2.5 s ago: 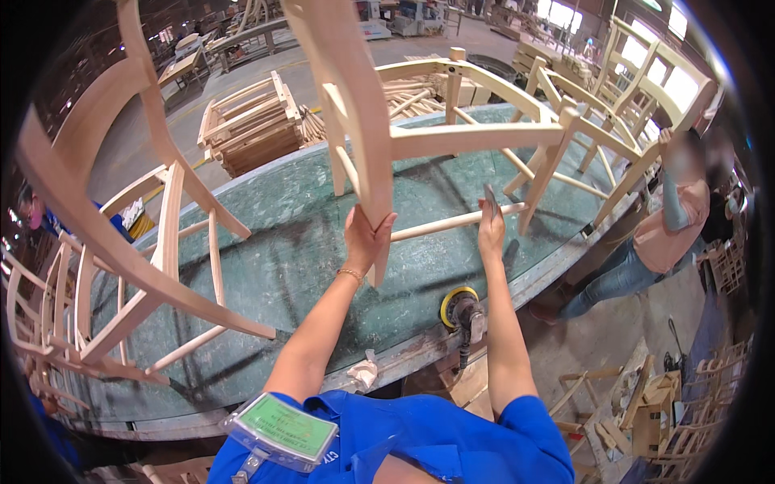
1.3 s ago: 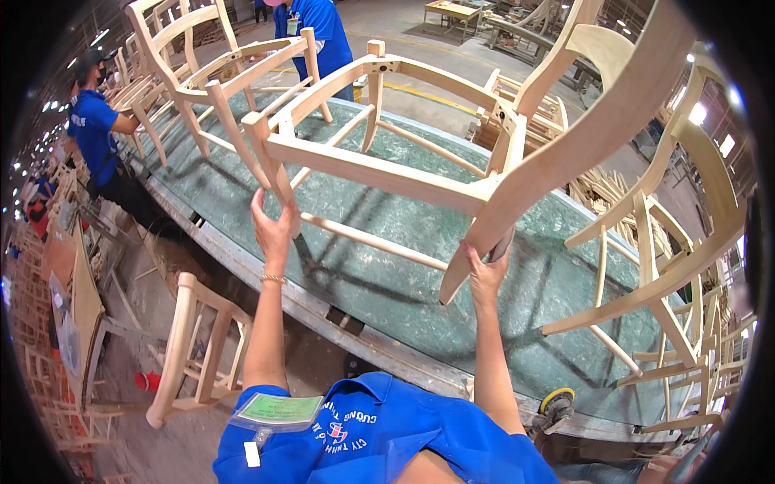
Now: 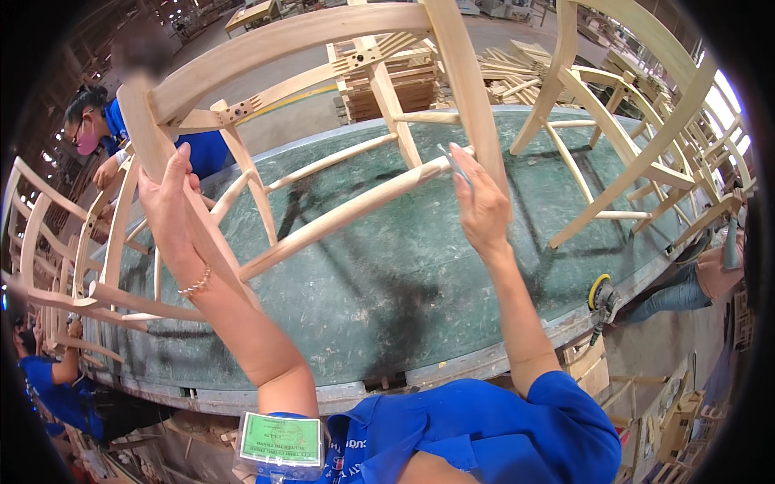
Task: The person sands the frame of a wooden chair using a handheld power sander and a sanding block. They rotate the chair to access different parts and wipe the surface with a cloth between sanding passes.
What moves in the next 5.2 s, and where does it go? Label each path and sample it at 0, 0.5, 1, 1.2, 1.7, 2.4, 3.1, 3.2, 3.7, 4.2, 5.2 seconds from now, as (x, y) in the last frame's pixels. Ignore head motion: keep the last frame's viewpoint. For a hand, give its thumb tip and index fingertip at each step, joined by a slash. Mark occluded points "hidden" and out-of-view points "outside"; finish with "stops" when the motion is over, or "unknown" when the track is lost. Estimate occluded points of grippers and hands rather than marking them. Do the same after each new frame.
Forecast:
wooden chair frame: (321, 109) (312, 99) (322, 90) (327, 86) (310, 89) (326, 106) (322, 89) (319, 85) stops
half-round sandpaper pad: (455, 166) (442, 137) (376, 163) (450, 129) (346, 162) (418, 297) stops
small beige cloth wad: (526, 341) (526, 341) (526, 341) (526, 341) (526, 341) (526, 341) (436, 228) (414, 176) (405, 44) (405, 42) (411, 44)
left hand: (185, 140)/(178, 152) (189, 106)/(182, 116) (182, 104)/(178, 117) (189, 98)/(186, 110) (173, 105)/(168, 114) (200, 118)/(193, 124) (184, 116)/(175, 125) (180, 120)/(171, 128) (175, 127)/(166, 135) stops
right hand: (454, 176)/(451, 151) (437, 145)/(436, 124) (389, 163)/(385, 139) (433, 139)/(437, 114) (365, 161)/(370, 131) (460, 316)/(472, 299) (436, 211)/(428, 206) (410, 154)/(401, 154) (412, 30)/(404, 28) stops

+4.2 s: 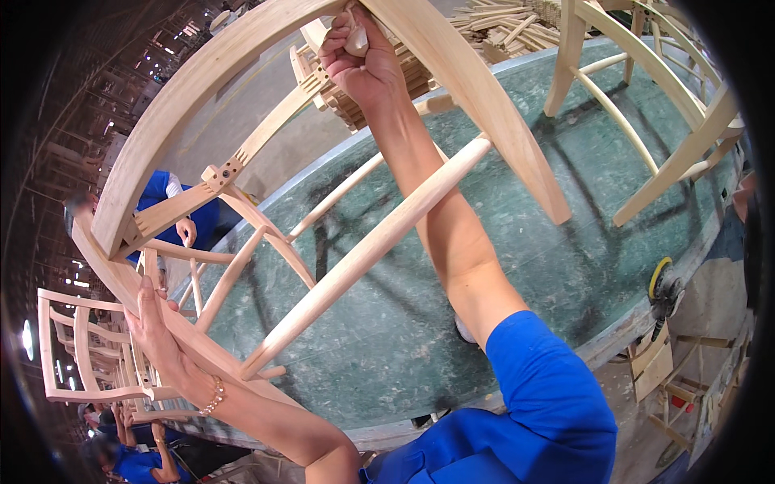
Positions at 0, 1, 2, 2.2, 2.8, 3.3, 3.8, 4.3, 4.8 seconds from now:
wooden chair frame: (279, 145) (279, 139) (274, 134) (263, 137) (268, 146) (294, 178) (268, 230) (249, 226) (443, 174)
small beige cloth wad: (356, 40) (366, 41) (350, 56) (338, 58) (422, 189) (582, 381) (604, 350) (597, 370) (597, 370)
left hand: (145, 278)/(144, 281) (145, 276)/(143, 279) (144, 258)/(144, 261) (143, 249)/(143, 256) (153, 253)/(152, 256) (170, 263)/(165, 264) (169, 303)/(161, 302) (213, 376)/(194, 364) (295, 338)/(273, 327)
right hand: (359, 13)/(354, 11) (363, 12)/(353, 17) (350, 43)/outside (337, 53)/outside (409, 176)/(443, 125) (575, 388)/(601, 352) (604, 325)/(619, 309) (347, 437)/(334, 405) (559, 398)/(570, 370)

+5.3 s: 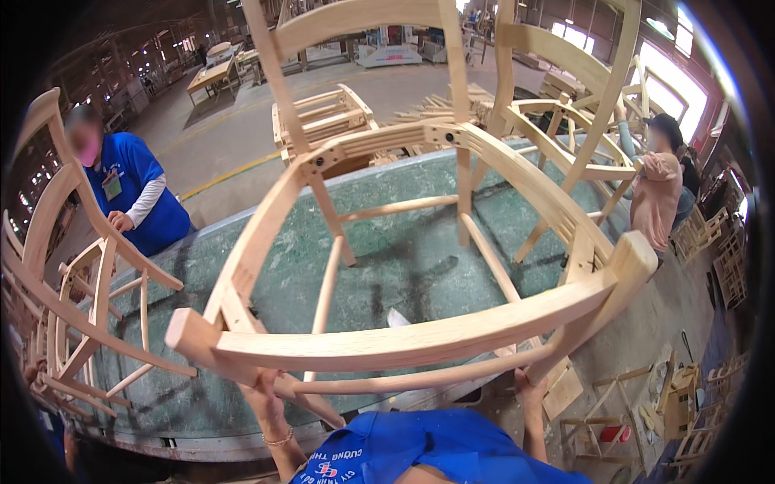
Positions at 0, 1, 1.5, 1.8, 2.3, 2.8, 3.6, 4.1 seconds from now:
wooden chair frame: (406, 242) (312, 184) (291, 170) (273, 173) (306, 184) (359, 219) (387, 191) (392, 185)
half-round sandpaper pad: (397, 318) (397, 318) (397, 318) (385, 325) (283, 393) hidden hidden hidden
left hand: (269, 367)/(255, 354) (255, 363)/(248, 363) (263, 366)/(257, 371) (270, 368)/(265, 377) (312, 399)/(306, 391) (313, 377)/(298, 361) (291, 285)/(263, 264) (286, 211)/(267, 205)
right hand: (511, 370)/(516, 361) (452, 261)/(456, 251) (417, 304)/(420, 290) (386, 330)/(381, 304) (282, 389)/(274, 353) (442, 390)/(458, 363) (532, 316)/(541, 303) (538, 294)/(556, 277)

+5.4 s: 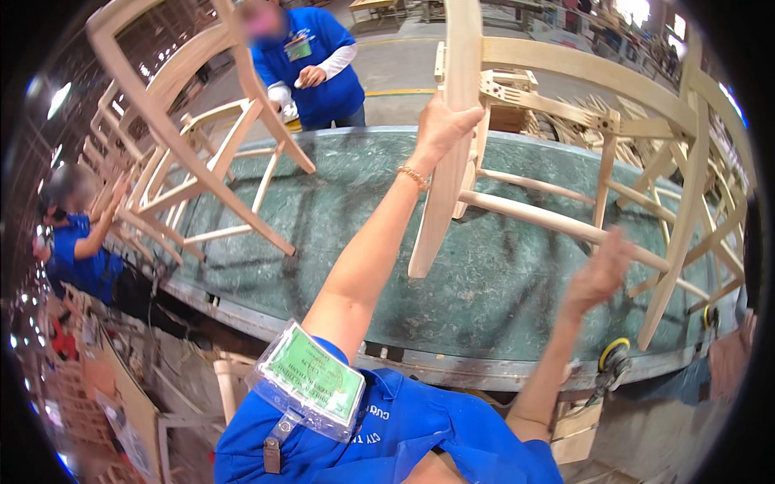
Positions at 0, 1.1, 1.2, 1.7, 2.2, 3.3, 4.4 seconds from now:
wooden chair frame: (557, 115) (551, 137) (543, 136) (488, 120) (408, 107) (408, 107) (559, 156)
left hand: (480, 113)/(466, 103) (515, 302)/(512, 274) (492, 293)/(491, 267) (275, 153)/(278, 142) (242, 130)/(242, 127) (242, 145)/(245, 154) (454, 170)/(441, 164)
right hand: (587, 240)/(597, 221) (539, 300)/(550, 296) (520, 298)/(529, 293) unknown

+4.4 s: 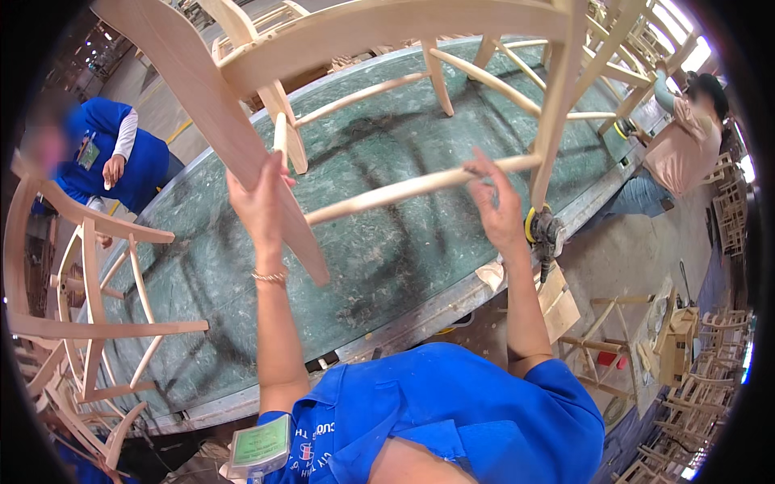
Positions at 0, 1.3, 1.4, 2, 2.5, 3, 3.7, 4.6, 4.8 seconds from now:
wooden chair frame: (381, 67) (367, 7) (362, 6) (353, 19) (384, 61) (402, 50) (407, 107) stops
half-round sandpaper pad: hidden hidden hidden (364, 249) (439, 229) (484, 217) hidden (398, 437) (398, 422)
left hand: (276, 151)/(262, 153) (257, 68)/(250, 83) (261, 76)/(254, 89) (275, 115)/(265, 121) (288, 190)/(281, 185) (391, 140)/(365, 131) (375, 352)/(373, 356) outside outside
right hand: (473, 184)/(477, 152) (431, 93)/(431, 76) (387, 124)/(383, 107) (365, 235)/(351, 217) (538, 159)/(564, 145) (481, 222)/(481, 202) (467, 260)/(460, 247) (388, 443)/(382, 435) (389, 429)/(385, 422)

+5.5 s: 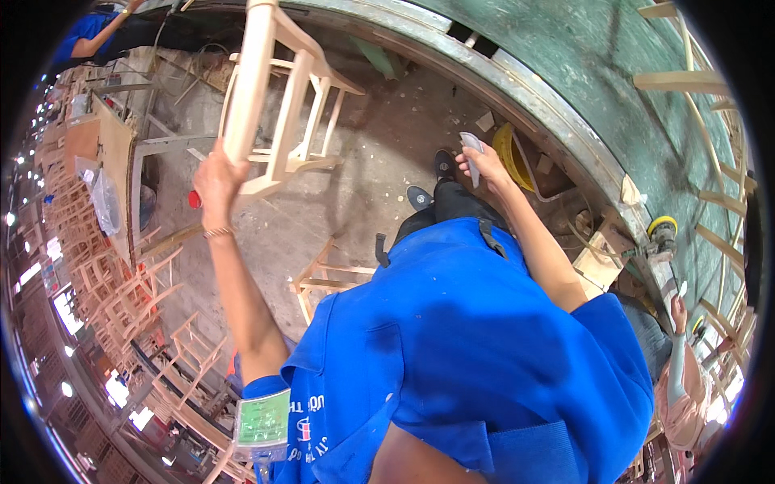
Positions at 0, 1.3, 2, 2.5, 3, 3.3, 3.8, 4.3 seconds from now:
half-round sandpaper pad: (471, 155) hidden (305, 106) (375, 180) (503, 89) (492, 110) (248, 28) (263, 41)
wooden chair frame: (285, 115) (238, 132) (249, 134) (253, 130) (248, 111) (228, 125) (227, 110) (234, 119)
left hand: (243, 164)/(229, 147) (150, 196)/(122, 257) (142, 179)/(143, 194) (140, 174)/(140, 185) (152, 131)/(149, 144) (139, 164)/(141, 177) (155, 186)/(154, 199) (188, 188)/(185, 198)
right hand: (463, 147)/(461, 144) (191, 41)/(198, 23) (296, 111)/(292, 107) (371, 184)/(374, 176) (495, 90)/(511, 75) (486, 114)/(492, 99) (235, 45)/(247, 21) (244, 55)/(253, 42)

